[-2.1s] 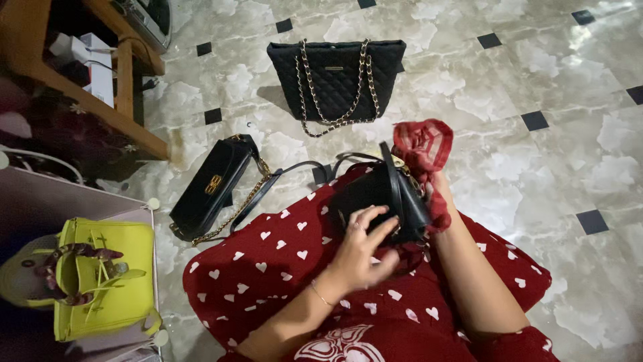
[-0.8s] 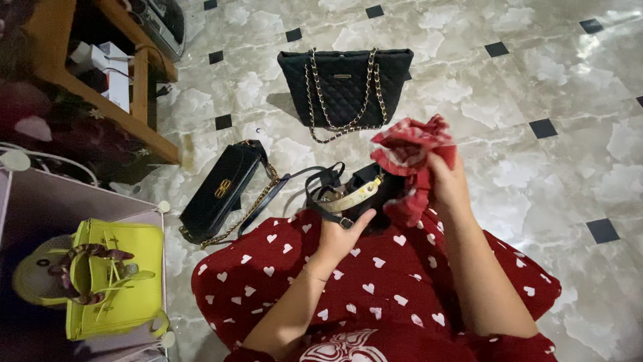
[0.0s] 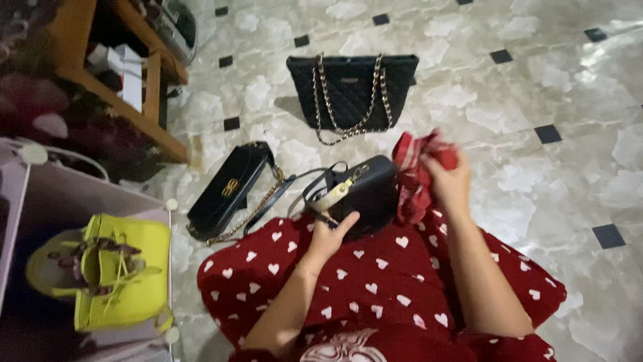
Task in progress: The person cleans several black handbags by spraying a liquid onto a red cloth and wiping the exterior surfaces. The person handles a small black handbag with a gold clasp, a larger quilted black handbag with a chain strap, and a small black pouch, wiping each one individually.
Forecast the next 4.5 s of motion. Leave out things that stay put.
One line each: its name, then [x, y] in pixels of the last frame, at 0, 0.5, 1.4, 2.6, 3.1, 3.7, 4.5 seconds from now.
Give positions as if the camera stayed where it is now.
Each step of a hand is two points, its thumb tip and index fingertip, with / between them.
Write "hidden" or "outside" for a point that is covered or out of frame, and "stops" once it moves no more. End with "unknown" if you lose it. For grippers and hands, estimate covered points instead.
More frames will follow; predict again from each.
small black leather pouch bag: [364, 196] [358, 207] [365, 188] [363, 208] [360, 209] [359, 207] [366, 197]
red cloth with white pattern: [420, 169] [377, 172] [360, 208] [360, 190] [367, 152] [381, 169] [349, 190]
left hand: [357, 216]/[350, 198] [370, 227]/[362, 205] [311, 196]/[350, 192] [327, 194]/[349, 195] [332, 188]/[349, 188] [339, 189]/[349, 185] [330, 188]/[350, 189]
right hand: [421, 157]/[434, 146] [378, 167]/[394, 149] [355, 253]/[348, 224] [358, 227]/[355, 201] [370, 183]/[363, 170] [385, 196]/[379, 180] [358, 223]/[347, 196]

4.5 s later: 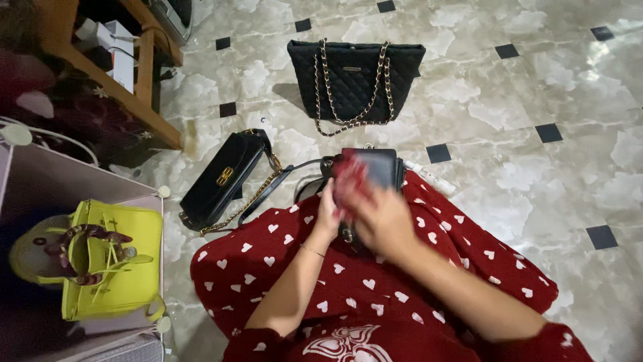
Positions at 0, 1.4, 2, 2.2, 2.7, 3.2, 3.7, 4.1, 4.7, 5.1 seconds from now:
small black leather pouch bag: [367, 191] [353, 200] [333, 165] [314, 142] [312, 139] [320, 150] [326, 188] [324, 163] [300, 166] [299, 158]
red cloth with white pattern: [352, 184] [383, 210] [351, 178] [370, 226] [358, 222] [367, 193] [363, 164] [333, 247] [360, 241] [352, 225]
left hand: [331, 181]/[350, 182] [335, 189]/[342, 184] [316, 168]/[317, 158] [278, 150]/[293, 136] [284, 165]/[289, 149] [302, 184]/[284, 159] [318, 190]/[318, 165] [299, 188]/[296, 171] [267, 180]/[269, 164] [264, 179]/[274, 164]
right hand: [360, 217]/[350, 190] [394, 237]/[389, 219] [367, 214]/[352, 189] [384, 244]/[370, 221] [359, 256]/[344, 226] [365, 236]/[352, 209] [357, 225]/[368, 162] [347, 253]/[335, 237] [362, 268]/[347, 244] [356, 261]/[344, 227]

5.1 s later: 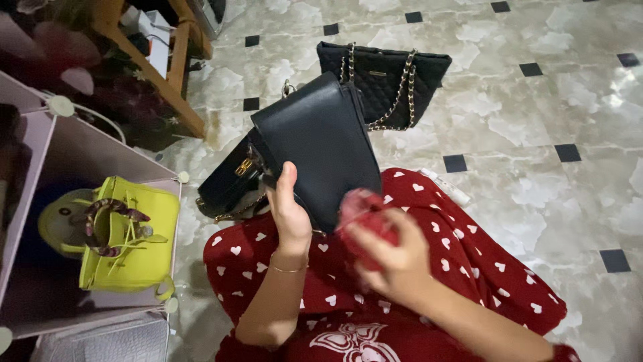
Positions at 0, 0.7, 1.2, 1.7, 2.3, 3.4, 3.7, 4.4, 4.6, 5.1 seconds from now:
small black leather pouch bag: [318, 153] [355, 169] [346, 177] [326, 170] [333, 167] [318, 169] [323, 183] [309, 154] [306, 151] [317, 149]
red cloth with white pattern: [366, 223] [348, 217] [342, 239] [334, 233] [358, 236] [382, 207] [348, 161] [351, 219] [404, 186] [411, 181]
left hand: [283, 170]/[294, 156] [305, 183]/[324, 165] [297, 188]/[318, 172] [278, 183]/[298, 171] [293, 170]/[297, 153] [291, 178]/[310, 166] [312, 181]/[306, 167] [279, 178]/[268, 157] [272, 170]/[279, 147] [284, 165]/[289, 142]
right hand: [366, 260]/[358, 224] [359, 250]/[339, 220] [349, 270]/[326, 239] [347, 256]/[323, 233] [362, 272]/[347, 239] [373, 223]/[374, 188] [351, 203]/[335, 169] [354, 249]/[342, 218] [395, 214]/[395, 183] [396, 211]/[400, 174]

